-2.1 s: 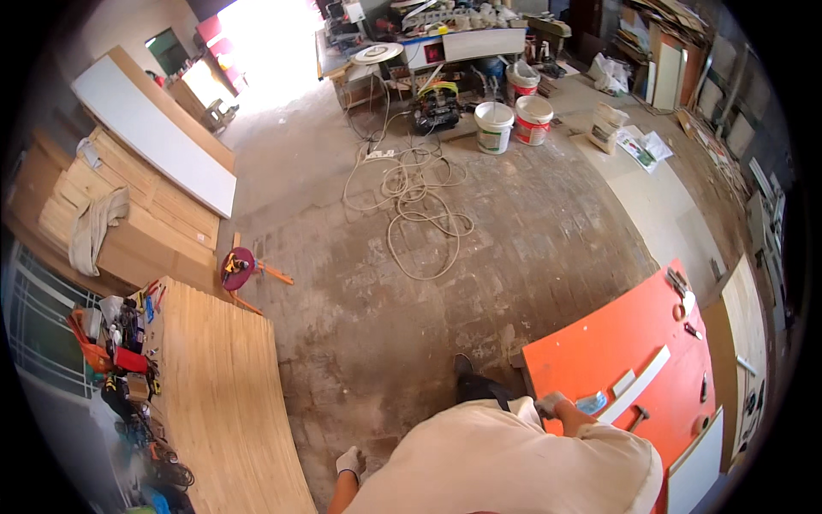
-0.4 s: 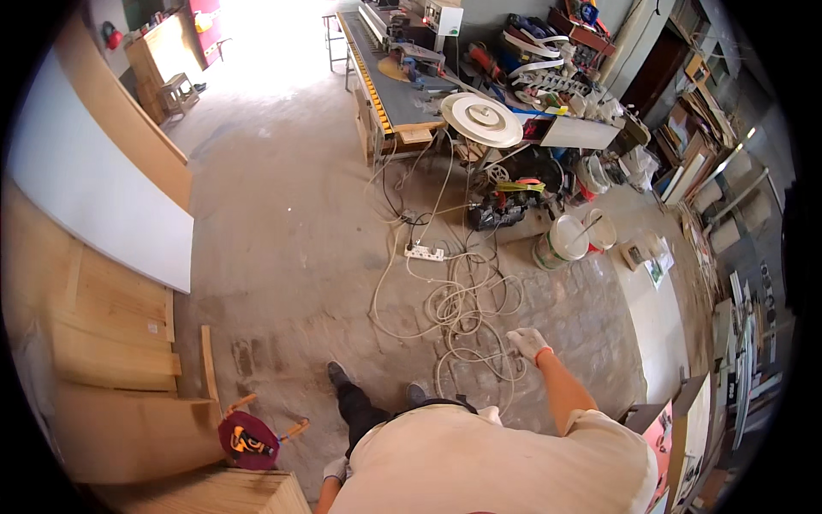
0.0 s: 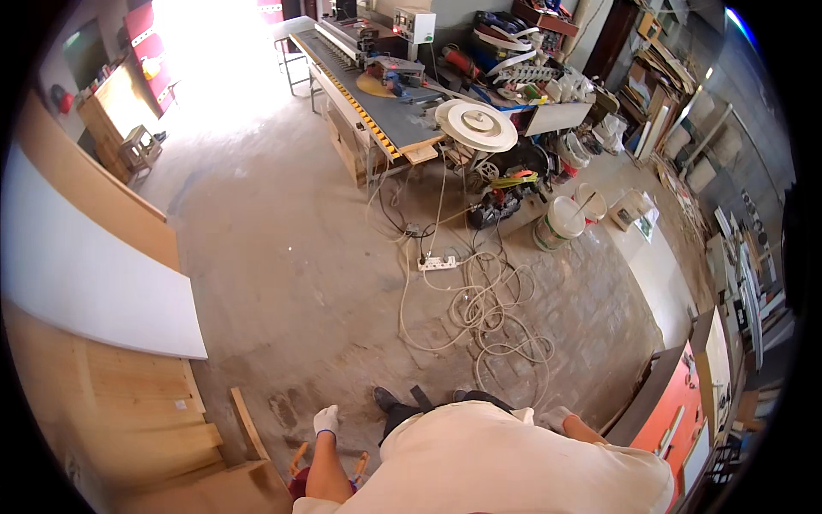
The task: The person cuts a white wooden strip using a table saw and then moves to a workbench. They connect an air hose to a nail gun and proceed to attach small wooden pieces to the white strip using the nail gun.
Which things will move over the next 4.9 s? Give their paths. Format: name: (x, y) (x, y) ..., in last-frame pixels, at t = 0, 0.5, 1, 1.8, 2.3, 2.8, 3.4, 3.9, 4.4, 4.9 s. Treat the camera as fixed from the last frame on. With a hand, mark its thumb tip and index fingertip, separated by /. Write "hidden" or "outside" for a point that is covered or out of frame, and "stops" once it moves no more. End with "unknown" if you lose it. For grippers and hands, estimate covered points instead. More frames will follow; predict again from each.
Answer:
left hand: (337, 407)/(336, 410) (355, 400)/(353, 408) (377, 384)/(374, 388) (382, 392)/(375, 393) (378, 358)/(376, 364) (374, 363)/(371, 369) (377, 402)/(374, 409) (346, 387)/(349, 394) (318, 381)/(314, 379) (306, 375)/(309, 382)
right hand: (537, 418)/(538, 425) (520, 430)/(516, 439) (523, 453)/(518, 461) (537, 439)/(531, 448) (513, 455)/(508, 462) (511, 447)/(508, 451) (540, 400)/(537, 406) (518, 391)/(515, 398) (497, 388)/(499, 393) (491, 382)/(492, 393)

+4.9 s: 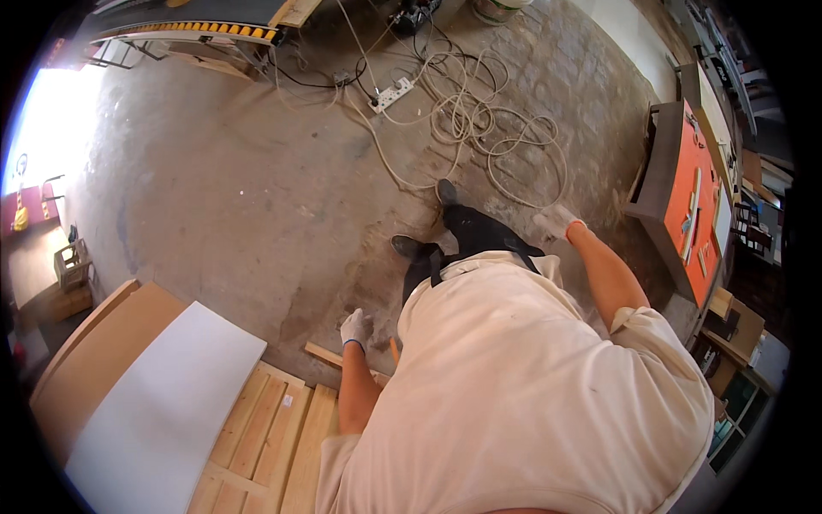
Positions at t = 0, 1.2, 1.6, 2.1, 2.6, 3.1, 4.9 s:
long beige air hose: (469, 118) (466, 120) (458, 90) (486, 82) (506, 91) (502, 99) (578, 130)
left hand: (361, 307)/(368, 308) (401, 310)/(408, 317) (356, 122)/(374, 136) (409, 40)/(425, 42) (394, 44)/(409, 47) (397, 38)/(417, 48) (526, 157)/(518, 158)
right hand: (537, 216)/(541, 224) (417, 134)/(419, 137) (455, 128)/(456, 132) (453, 78)/(457, 63) (396, 58)/(393, 65) (400, 60)/(400, 62) (699, 276)/(703, 269)

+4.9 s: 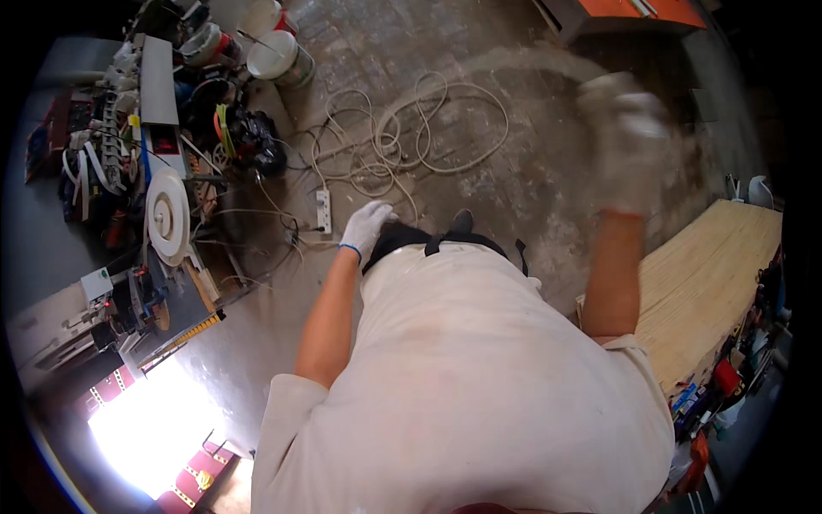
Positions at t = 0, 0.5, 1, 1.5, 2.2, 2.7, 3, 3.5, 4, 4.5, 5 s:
long beige air hose: (392, 135) (467, 108) (468, 62) (484, 22) outside outside outside outside outside (324, 26) (314, 54)
left hand: (388, 206)/(391, 206) (407, 185)/(416, 197) (410, 116)/(424, 100) (334, 100)/(345, 106) (136, 112)/(145, 108) unknown

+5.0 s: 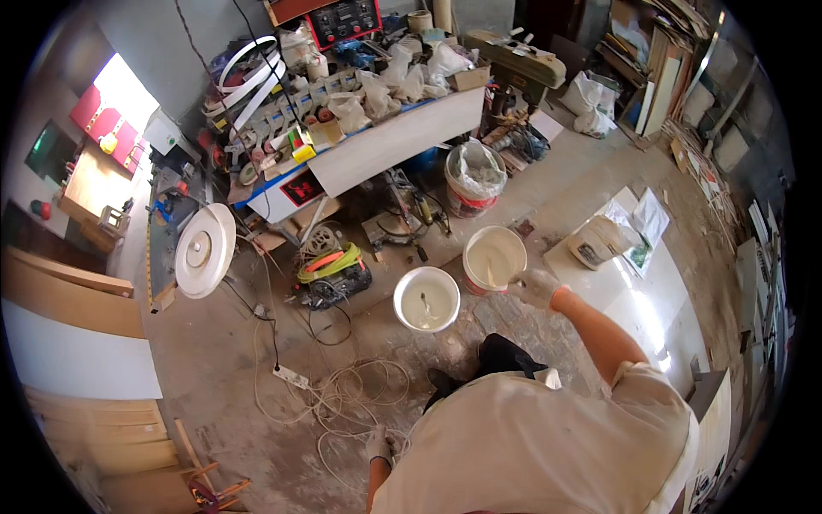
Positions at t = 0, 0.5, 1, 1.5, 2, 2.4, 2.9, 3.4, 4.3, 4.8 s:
long beige air hose: (349, 405) (342, 384) (345, 394) (358, 423) (384, 468) (390, 451) (448, 500) outside outside hidden
blue pneumatic nail gun: (353, 55) (353, 55) (352, 54) (390, 48) (316, 207) (275, 347) (260, 448) (275, 504) outside hidden
left hand: (381, 426)/(387, 432) (406, 407)/(415, 414) (483, 434)/(492, 436) (458, 451)/(454, 455) outside outside outside outside unknown
right hand: (510, 291)/(511, 286) (382, 84)/(379, 66) (349, 70)/(356, 61) (385, 66)/(392, 44) (411, 327)/(398, 317) (395, 357)/(390, 352) (265, 445)/(264, 439) (280, 494)/(279, 490) outside unknown

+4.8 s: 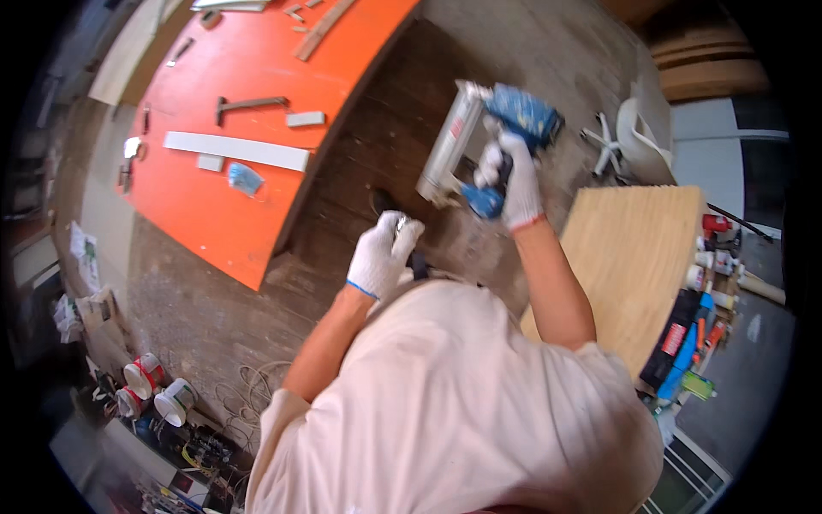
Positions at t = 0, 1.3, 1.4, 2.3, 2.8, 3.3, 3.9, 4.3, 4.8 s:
long beige air hose: (257, 385) (315, 127) (314, 140) (340, 167) stops
blue pneumatic nail gun: (495, 139) outside outside (398, 8) (407, 7) outside outside stops
small grey stool: hidden hidden hidden (493, 142) (494, 150) (458, 173) hidden hidden hidden
left hand: (414, 227)/(406, 227) (375, 63)/(361, 72) (366, 84)/(353, 90) (477, 136)/(470, 139) (468, 159)/(467, 156) (431, 176)/(436, 177) (336, 111)/(325, 115) (284, 154)/(259, 175) (275, 156)/(250, 176)
right hand: (501, 134)/(490, 130) outside outside outside outside outside (364, 32)/(358, 27) (374, 104)/(369, 106) (372, 107)/(371, 110)

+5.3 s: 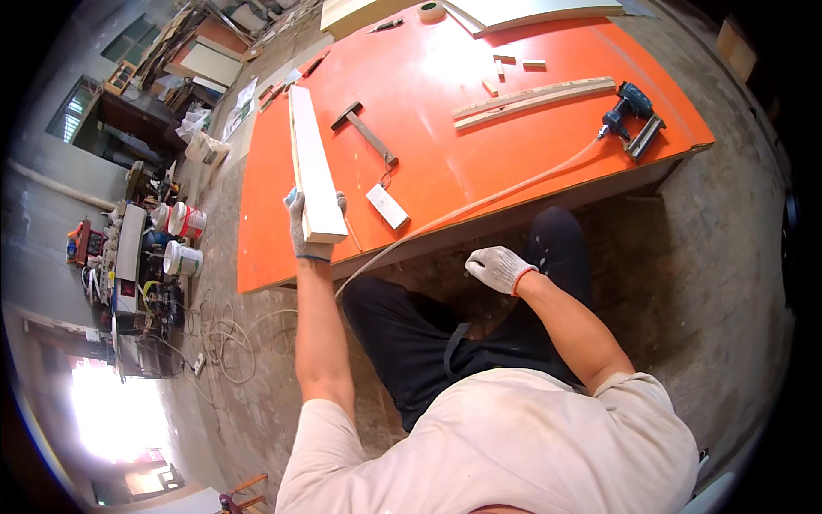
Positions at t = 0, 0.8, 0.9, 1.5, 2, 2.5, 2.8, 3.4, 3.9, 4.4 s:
long white wooden strip: (313, 161) (426, 155) (431, 157) (422, 130) (422, 130) (422, 130) (422, 130) (422, 130) (424, 137) (418, 132)
wooden-handled hammer: (367, 134) (367, 134) (367, 134) (367, 134) (367, 134) (367, 134) (358, 126) (323, 153) (329, 162) (329, 162)
flat white rectangular block: (387, 206) (387, 206) (387, 206) (387, 206) (387, 206) (342, 192) (327, 200) stops
thin wooden pencil: (352, 235) (352, 235) (352, 235) (352, 235) (324, 227) (324, 239) stops
small white-edged wooden piece: (489, 86) (489, 86) (489, 86) (489, 86) (489, 86) (489, 86) (489, 86) (492, 85) (477, 153) (463, 197)
left hand: (298, 193)/(317, 183) (412, 204)/(440, 177) (419, 206)/(450, 178) (385, 223)/(390, 220) (333, 227)/(325, 225) (377, 203)/(361, 185) (398, 149)/(385, 137) (341, 177)/(335, 166) (451, 205)/(435, 181) (448, 205)/(433, 180)
right hand: (469, 266)/(471, 265) (510, 211)/(487, 245) (498, 206)/(479, 244) (472, 159)/(486, 170) (500, 200)/(505, 196) (488, 184)/(489, 180) (489, 174)/(491, 174) (493, 98)/(496, 89) (477, 152)/(482, 150) (476, 193)/(477, 190)

